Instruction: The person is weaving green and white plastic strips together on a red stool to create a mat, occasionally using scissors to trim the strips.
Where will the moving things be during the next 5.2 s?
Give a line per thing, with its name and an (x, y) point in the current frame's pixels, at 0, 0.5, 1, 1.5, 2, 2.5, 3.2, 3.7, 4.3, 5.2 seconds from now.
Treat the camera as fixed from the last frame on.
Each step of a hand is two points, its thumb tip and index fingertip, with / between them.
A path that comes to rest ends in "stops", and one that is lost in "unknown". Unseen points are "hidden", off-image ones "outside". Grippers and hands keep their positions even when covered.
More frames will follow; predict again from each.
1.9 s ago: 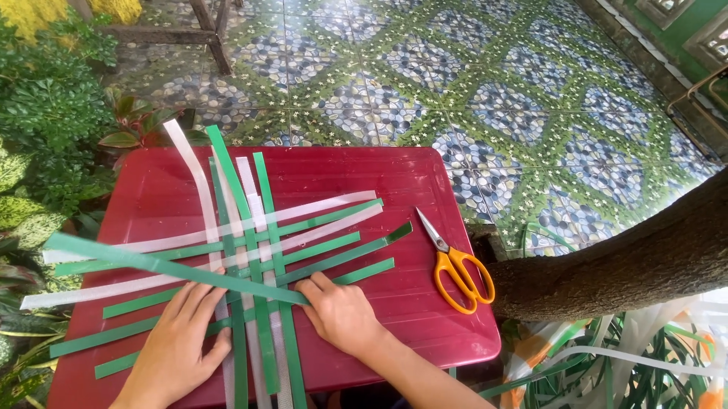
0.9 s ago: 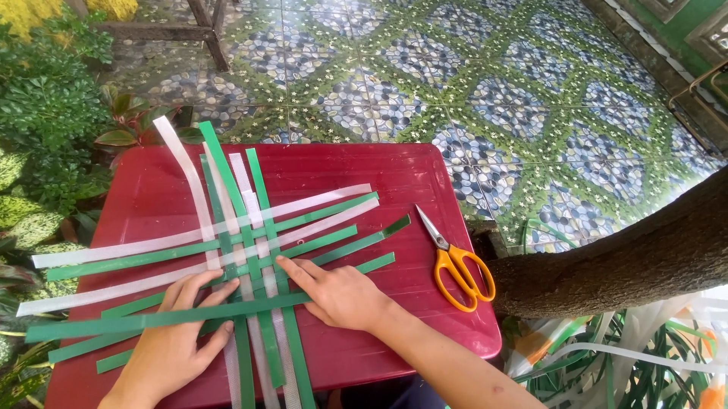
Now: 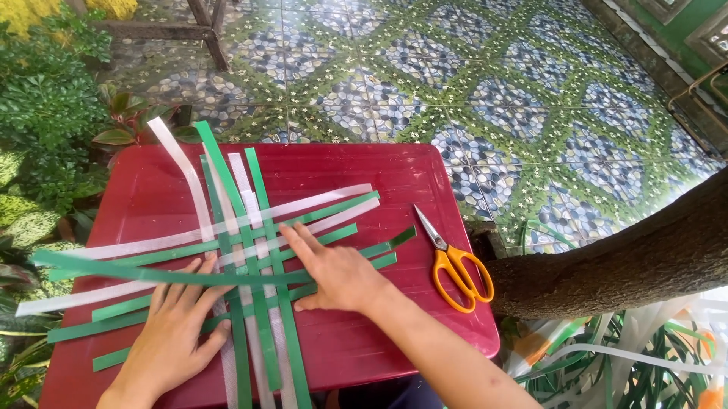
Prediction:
loose green plastic strip: (176, 277) (181, 264) (206, 245) (181, 237) (374, 244) (337, 268) (377, 228) (385, 232) (380, 239) (365, 258)
woven mat of green and white strips: (250, 264) (252, 268) (253, 270) (250, 278) (252, 277) (254, 284) stops
left hand: (227, 321)/(233, 288) (233, 330)/(232, 275) (235, 335)/(213, 249) (231, 351)/(218, 267) (260, 335)/(258, 266) (302, 317)/(289, 253) (296, 266)/(298, 256) (303, 265)/(303, 254) (313, 265)/(301, 251) (297, 304)/(289, 268)
right hand: (297, 312)/(281, 226) (303, 312)/(283, 215) (305, 313)/(289, 217) (305, 296)/(303, 251) (382, 307)/(342, 330) (345, 311)/(341, 284) (416, 251)/(417, 253) (421, 243)/(423, 240) (415, 247)/(414, 248) (397, 276)/(377, 259)

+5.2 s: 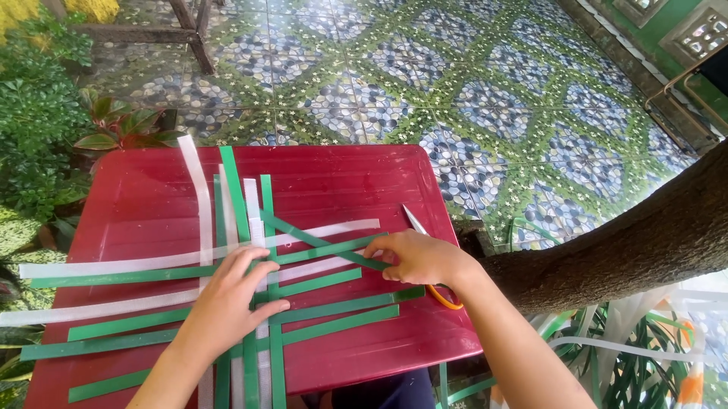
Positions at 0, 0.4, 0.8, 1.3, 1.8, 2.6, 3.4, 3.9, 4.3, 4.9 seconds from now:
loose green plastic strip: (354, 258) (349, 254) (342, 258) (339, 259) (335, 256) (326, 257) (312, 271) (297, 272) (299, 273) (327, 255)
left hand: (286, 306)/(278, 271) (306, 301)/(296, 287) (305, 287)/(294, 283) (315, 319)/(306, 281) (317, 314)/(308, 278) (275, 273)/(274, 257) (298, 329)/(279, 295) (295, 327)/(281, 300) (302, 336)/(298, 323) (322, 338)/(302, 331)
right hand: (386, 276)/(366, 259) (389, 273)/(384, 262) (374, 284)/(373, 270) (375, 279)/(367, 268) (374, 273)/(369, 264) (360, 320)/(374, 274) (360, 348)/(365, 327) (325, 364)/(335, 341) (345, 358)/(343, 328) (418, 298)/(410, 283)

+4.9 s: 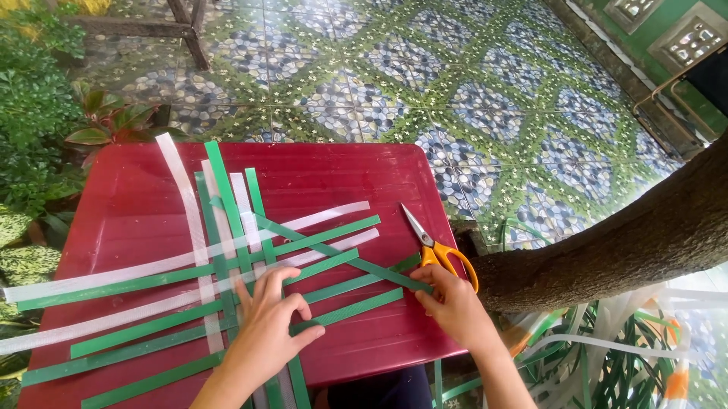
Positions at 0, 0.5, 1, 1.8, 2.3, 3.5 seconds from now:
loose green plastic strip: (330, 251) (317, 254) (297, 267) (302, 285) stops
left hand: (324, 333)/(304, 326) (323, 326)/(287, 262) (295, 348)/(275, 273) (295, 347)/(275, 272) stops
right hand: (419, 294)/(411, 279) (370, 339)/(371, 315) (311, 375)/(320, 344) (340, 299)/(333, 269) (313, 280)/(303, 256) (306, 287)/(296, 253)

